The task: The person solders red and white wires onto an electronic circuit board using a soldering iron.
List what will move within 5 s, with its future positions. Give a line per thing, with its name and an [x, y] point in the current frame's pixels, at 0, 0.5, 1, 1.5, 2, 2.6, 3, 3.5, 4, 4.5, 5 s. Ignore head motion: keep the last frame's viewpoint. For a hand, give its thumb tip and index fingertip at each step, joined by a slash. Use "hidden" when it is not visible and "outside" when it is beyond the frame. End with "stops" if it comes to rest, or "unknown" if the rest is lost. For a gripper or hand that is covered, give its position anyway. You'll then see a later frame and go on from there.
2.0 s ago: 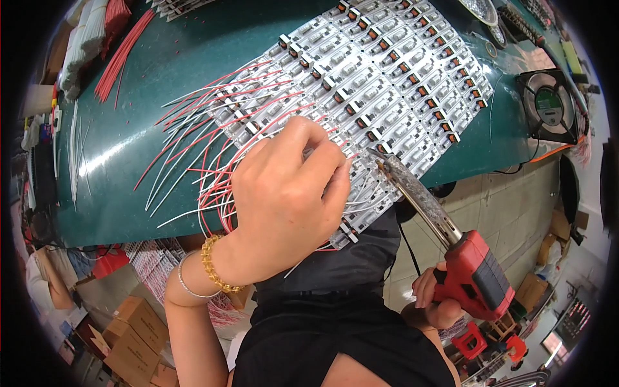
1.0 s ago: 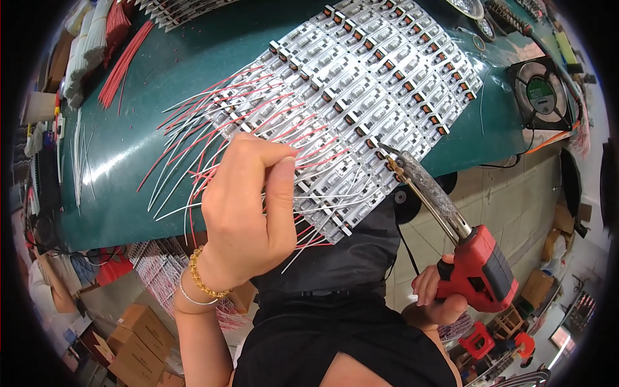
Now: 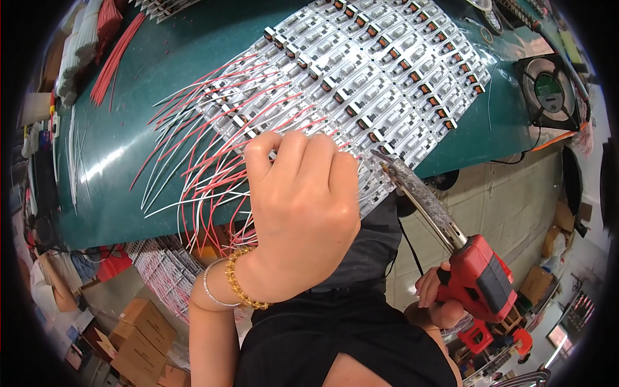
red soldering gun: [472, 265] [472, 250] [462, 224] [456, 223] [479, 237] [485, 263] [471, 269] [469, 268] [470, 265] [477, 270] [478, 281]
small bunch of red wires: hidden hidden hidden [109, 64] [106, 66] [341, 173] [356, 172] [353, 171] [352, 169] [361, 165] [366, 182]
left hand: [333, 175]/[331, 181] [320, 172]/[317, 173] [124, 62]/[115, 58] [103, 69]/[104, 63] [131, 66]/[133, 61] [331, 183]/[322, 185] [345, 183]/[338, 185] [345, 182]/[336, 184] [343, 179]/[336, 181] [344, 181]/[339, 182] [354, 193]/[351, 199]
right hand: [453, 319]/[436, 256] [460, 306]/[440, 239] [454, 267]/[441, 220] [443, 264]/[434, 220] [465, 279]/[449, 227] [470, 314]/[451, 249] [459, 326]/[434, 260] [454, 317]/[431, 287] [456, 317]/[436, 251] [456, 319]/[439, 250] [464, 339]/[444, 267]

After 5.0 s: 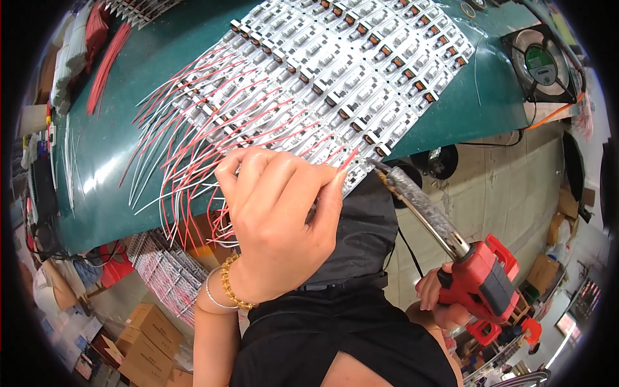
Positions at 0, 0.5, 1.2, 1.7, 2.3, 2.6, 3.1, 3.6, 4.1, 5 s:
red soldering gun: [478, 271] [469, 262] [473, 263] [480, 272] [477, 272] [472, 268] [470, 266] [501, 230] [504, 186] [439, 124]
small bunch of red wires: [343, 164] [349, 165] [336, 172] [355, 176] [354, 173] [348, 174] [350, 173] [313, 82] [297, 88] [227, 64]
left hand: [332, 177]/[327, 183] [328, 176]/[327, 180] [327, 178]/[326, 173] [342, 187]/[338, 191] [342, 183]/[337, 187] [340, 183]/[335, 187] [340, 185]/[335, 187] [294, 85]/[287, 75] [285, 90]/[285, 84] [230, 65]/[217, 72]
right hand: [464, 336]/[441, 257] [456, 314]/[430, 289] [459, 321]/[436, 251] [463, 328]/[445, 256] [458, 320]/[440, 263] [461, 321]/[442, 251] [457, 314]/[436, 247] [487, 282]/[460, 220] [495, 241]/[462, 173] [439, 206]/[406, 151]

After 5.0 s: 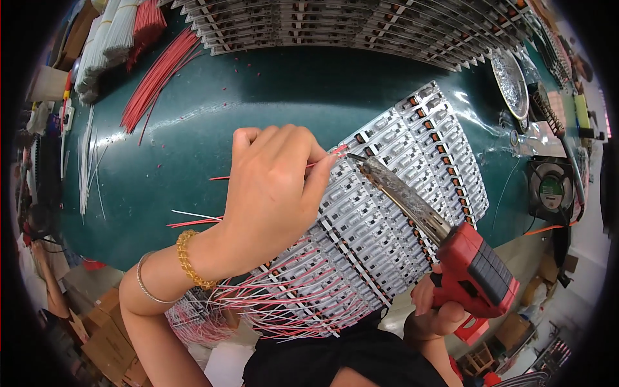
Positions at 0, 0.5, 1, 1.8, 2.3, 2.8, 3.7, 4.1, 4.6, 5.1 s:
red soldering gun: [466, 256] [469, 264] [461, 262] [464, 267] [464, 272] [464, 273] [512, 282] [560, 193] [486, 283] [460, 284]
small bunch of red wires: [324, 159] [323, 158] [326, 158] [339, 177] [340, 176] [341, 176] [350, 173] [314, 160] [339, 187] [348, 185]
left hand: [325, 159]/[313, 165] [325, 158]/[313, 166] [327, 157]/[315, 165] [332, 178]/[327, 179] [335, 178]/[330, 176] [334, 177]/[331, 174] [343, 177]/[338, 176] [314, 159]/[312, 159] [340, 186]/[337, 182] [336, 188]/[336, 188]
right hand: [453, 317]/[435, 260] [442, 320]/[437, 258] [438, 317]/[431, 257] [449, 320]/[429, 269] [441, 324]/[432, 267] [443, 328]/[428, 269] [480, 332]/[473, 258] [547, 188]/[541, 176] [465, 335]/[464, 268] [439, 328]/[423, 281]

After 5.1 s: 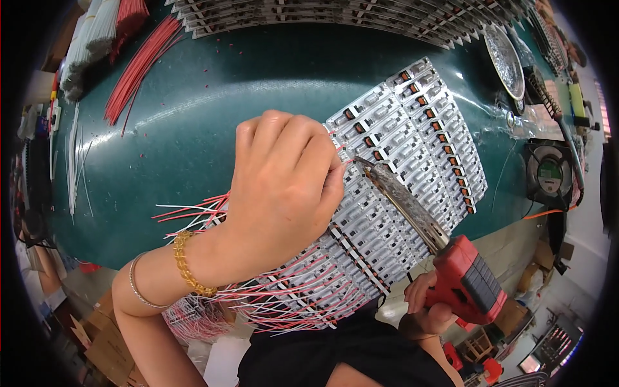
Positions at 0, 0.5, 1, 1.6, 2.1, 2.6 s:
red soldering gun: [460, 269] [467, 266] [472, 264] [470, 274] [458, 277] [446, 277]
small bunch of red wires: hidden hidden [162, 32] [303, 164] [328, 190] [329, 189]
left hand: [326, 168]/[326, 169] [323, 164]/[323, 161] [170, 49]/[163, 48] [304, 166]/[292, 167] [329, 187]/[316, 197] [329, 188]/[319, 196]
right hand: [441, 315]/[422, 267] [439, 323]/[430, 258] [457, 304]/[448, 251] [452, 321]/[436, 259] [437, 327]/[425, 267] [408, 303]/[410, 284]

